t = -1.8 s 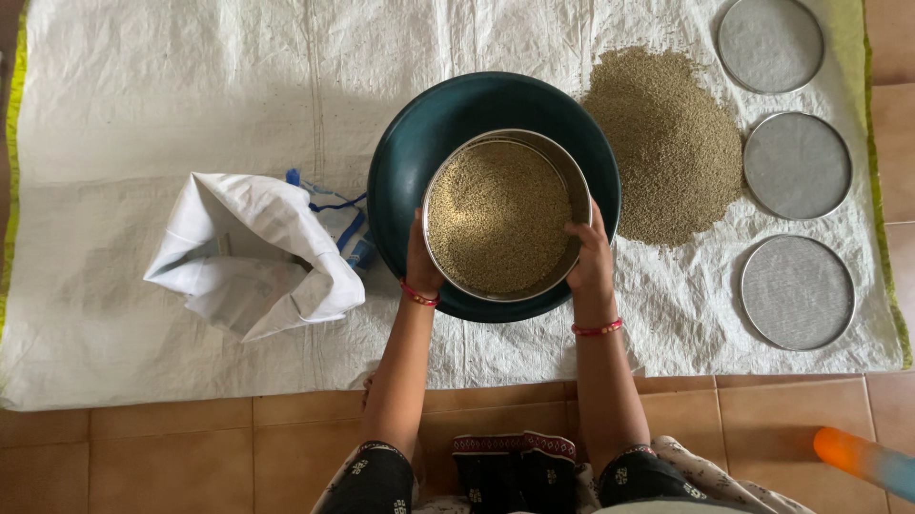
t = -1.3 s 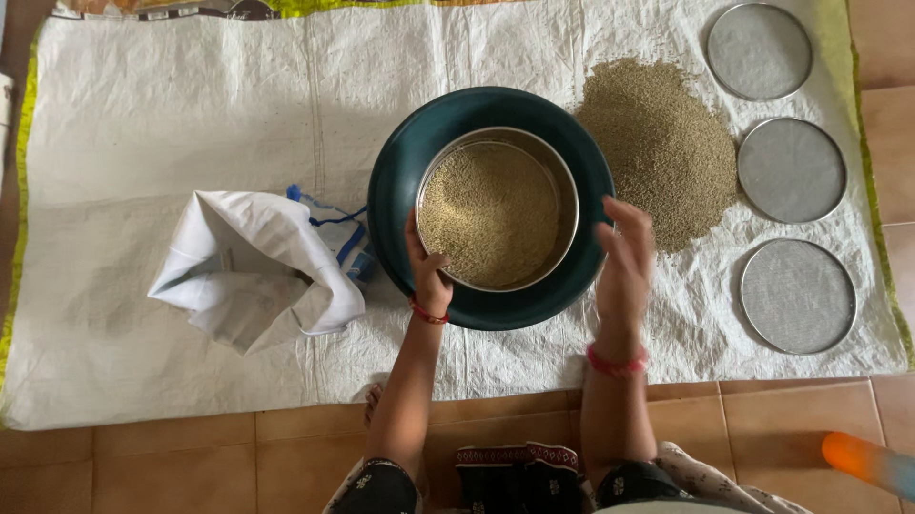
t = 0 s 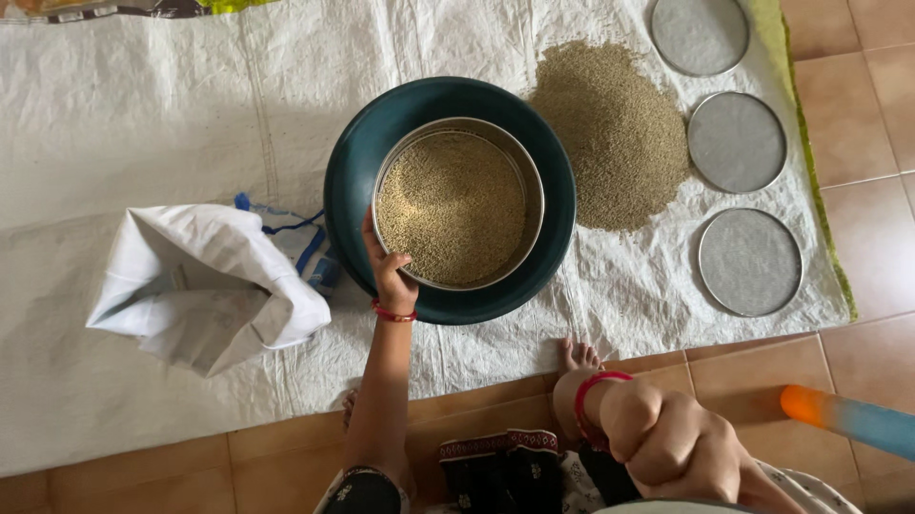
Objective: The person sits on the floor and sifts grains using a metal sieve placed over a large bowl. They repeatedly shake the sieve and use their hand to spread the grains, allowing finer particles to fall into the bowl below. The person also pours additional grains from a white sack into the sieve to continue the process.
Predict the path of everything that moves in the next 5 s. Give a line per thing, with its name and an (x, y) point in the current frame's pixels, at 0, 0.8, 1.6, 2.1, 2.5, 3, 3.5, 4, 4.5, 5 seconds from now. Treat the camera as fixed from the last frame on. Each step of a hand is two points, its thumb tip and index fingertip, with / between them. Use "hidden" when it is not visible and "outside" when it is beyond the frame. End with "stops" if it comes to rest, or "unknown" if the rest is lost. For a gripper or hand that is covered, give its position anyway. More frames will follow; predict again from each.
round metal sieve: (457, 204) (450, 198) (327, 164) (336, 169) (316, 168) (301, 165) (272, 165) (339, 174) (450, 219) (456, 201)
large teal plastic bowl: (449, 200) (449, 200) (449, 200) (449, 200) (449, 200) (462, 173) (459, 203) (452, 188) stops
left hand: (402, 257)/(374, 205) (390, 248)/(358, 192) (311, 243)/(253, 211) (315, 245)/(264, 212) (304, 250)/(246, 222) (285, 247)/(232, 218) (263, 249)/(204, 224) (306, 245)/(265, 206) (380, 226)/(370, 195) (377, 213)/(365, 187)
right hand: outside (519, 205)/(505, 201) (488, 278)/(491, 217) (501, 341)/(495, 284) (491, 322)/(499, 265) (500, 288)/(500, 284) (494, 307)/(498, 305) (493, 278)/(495, 277) (517, 206)/(506, 167) (542, 166)/(512, 174)

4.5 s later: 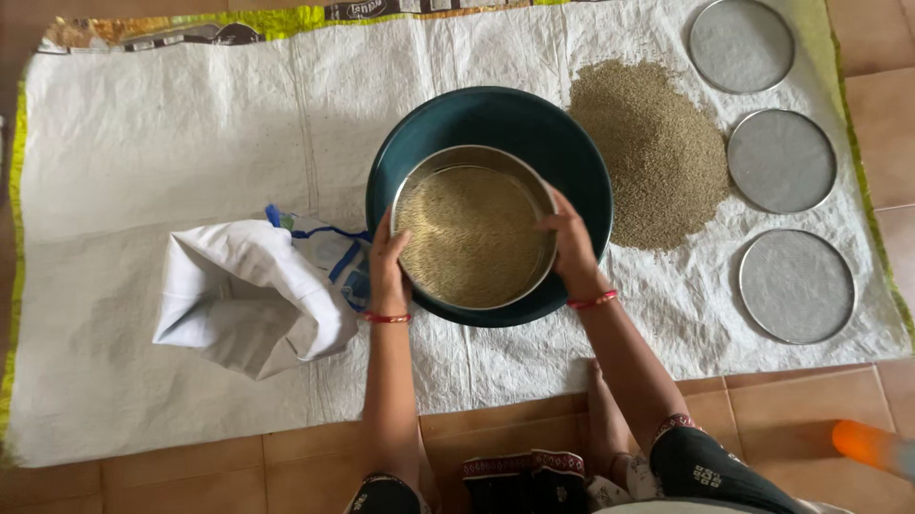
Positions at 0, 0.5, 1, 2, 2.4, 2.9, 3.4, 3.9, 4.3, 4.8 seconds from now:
round metal sieve: (475, 227) (480, 210) (510, 206) (437, 211) (438, 210) (453, 198) (498, 198) (527, 183) (534, 183) (513, 181)
left hand: (407, 234)/(398, 204) (405, 221)/(393, 196) (427, 223)/(418, 200) (349, 210)/(373, 185) (350, 213)/(369, 185) (368, 219)/(370, 207) (408, 217)/(417, 189) (420, 215)/(441, 190) (435, 223)/(451, 195) (409, 223)/(425, 192)
right hand: (540, 215)/(530, 177) (566, 177)/(536, 183) (617, 183)/(558, 161) (541, 214)/(515, 186) (546, 210)/(524, 183) (556, 196)/(526, 171) (601, 182)/(552, 167) (615, 173)/(570, 149) (623, 157)/(576, 142) (608, 172)/(562, 146)

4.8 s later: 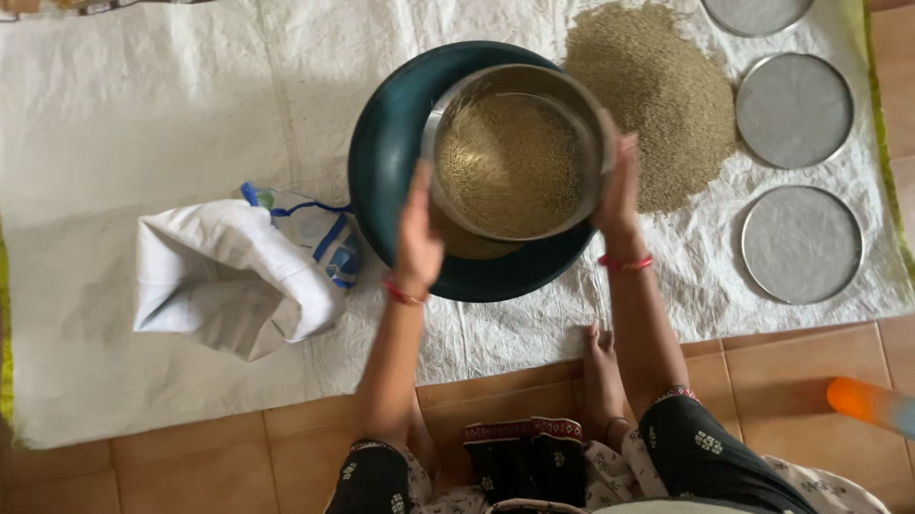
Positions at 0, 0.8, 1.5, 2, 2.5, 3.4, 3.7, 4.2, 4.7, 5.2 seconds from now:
round metal sieve: (518, 153) (490, 171) (470, 207) (471, 166) (485, 194) (459, 175) (482, 183) (504, 202) (502, 201) (495, 198)
left hand: (407, 201)/(424, 166) (415, 213)/(399, 154) (391, 211)/(389, 184) (423, 227)/(422, 212) (413, 220)/(424, 210) (400, 234)/(390, 196) (421, 237)/(403, 195) (444, 248)/(429, 204) (441, 243)/(428, 200) (438, 237)/(427, 202)
right hand: (621, 142)/(571, 114) (566, 177)/(561, 155) (544, 213)/(542, 180) (534, 196)/(556, 145) (563, 216)/(574, 141) (496, 319)/(491, 307) (478, 199)/(513, 152) (447, 236)/(437, 189) (442, 229)/(436, 179) (462, 200)/(466, 164)

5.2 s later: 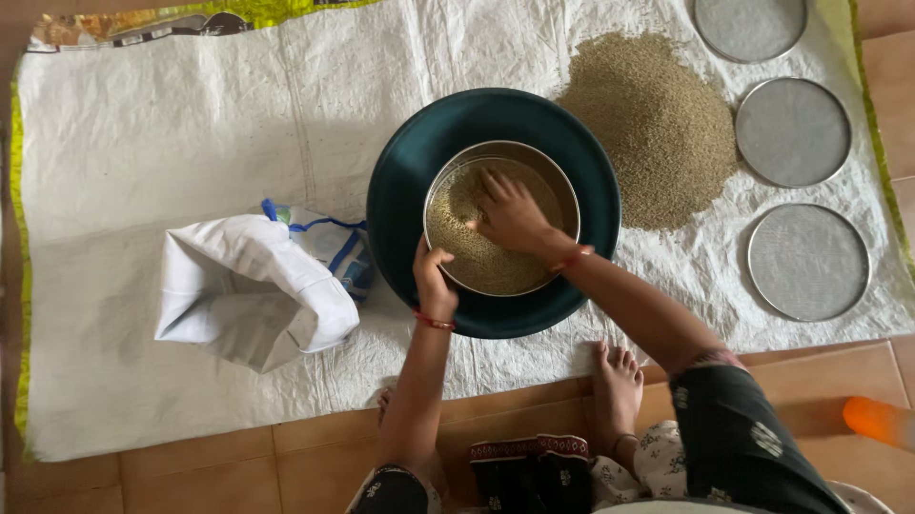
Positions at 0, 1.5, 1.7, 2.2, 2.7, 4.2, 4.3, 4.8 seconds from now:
left hand: (446, 256)/(436, 222) (444, 260)/(421, 211) (444, 262)/(422, 214) (446, 260)/(421, 216) (426, 247)/(407, 206) (460, 258)/(438, 215) stops
right hand: (470, 220)/(474, 186) (455, 244)/(454, 210) (459, 243)/(480, 239) (449, 245)/(462, 226) (493, 209)/(487, 192) (474, 218)/(479, 180) (468, 242)/(464, 204) (463, 247)/(475, 235)

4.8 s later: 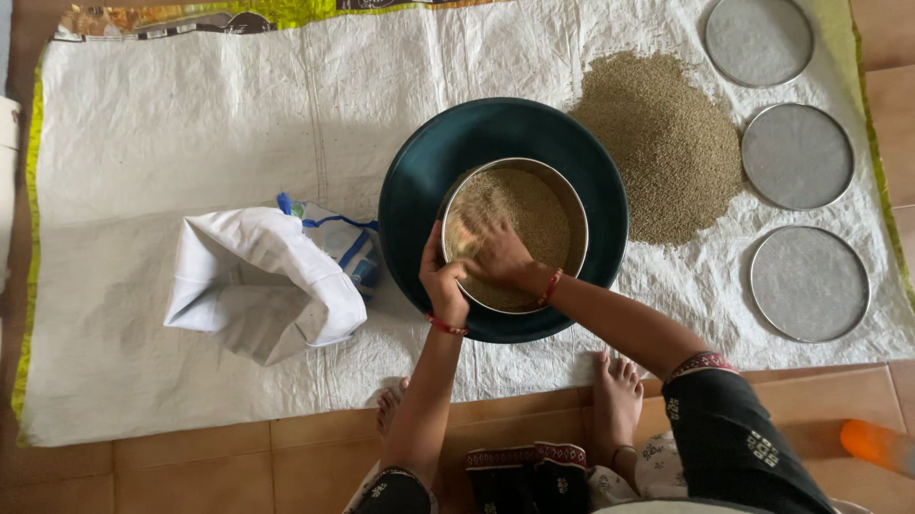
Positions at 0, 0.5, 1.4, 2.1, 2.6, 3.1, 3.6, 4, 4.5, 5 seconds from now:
round metal sieve: (515, 236) (514, 235) (504, 222) (519, 233) (512, 232) (516, 231) (505, 230) (499, 240) (485, 195) (518, 234)
left hand: (459, 269)/(440, 222) (458, 265)/(441, 221) (449, 233)/(412, 205) (467, 262)/(441, 217) (456, 260)/(434, 218) (458, 260)/(437, 217) (449, 258)/(428, 218) (431, 245)/(426, 200) (448, 249)/(409, 208) (458, 261)/(439, 217)
right hand: (467, 256)/(479, 245) (465, 252)/(469, 228) (562, 191)/(547, 190) (469, 207)/(502, 175) (463, 253)/(462, 224) (457, 260)/(462, 237) (472, 233)/(473, 199) (549, 199)/(541, 182) (548, 199)/(552, 178) (451, 226)/(479, 179)

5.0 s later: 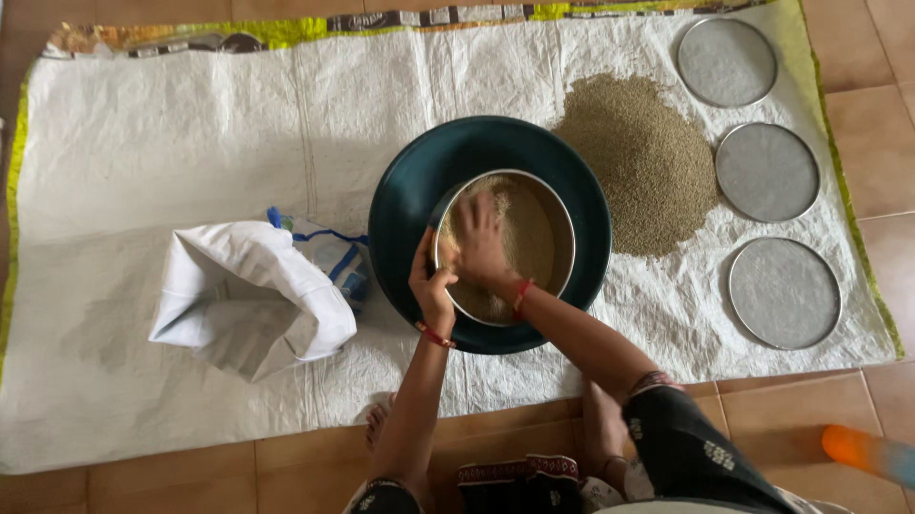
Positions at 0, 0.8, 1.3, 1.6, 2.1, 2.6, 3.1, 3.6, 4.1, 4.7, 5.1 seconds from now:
round metal sieve: (503, 247) (497, 245) (490, 243) (456, 229) (460, 226) (465, 223) (492, 245) (489, 204) (492, 212) (504, 205) (489, 231)
left hand: (446, 274)/(428, 232) (442, 276)/(424, 233) (435, 271)/(415, 232) (406, 267)/(381, 226) (405, 263)/(381, 223) (412, 262)/(391, 220) (426, 255)/(417, 215) (419, 250)/(387, 227) (387, 255)/(372, 235) (370, 258)/(362, 238) (372, 256)/(359, 237)
right hand: (440, 241)/(466, 196) (442, 251)/(457, 219) (466, 256)/(471, 214) (583, 169)/(636, 135) (580, 160)/(639, 133) (554, 197)/(598, 155) (544, 216)/(534, 190) (543, 231)/(550, 207) (551, 223)/(554, 199) (555, 240)/(567, 211) (543, 253)/(548, 220)

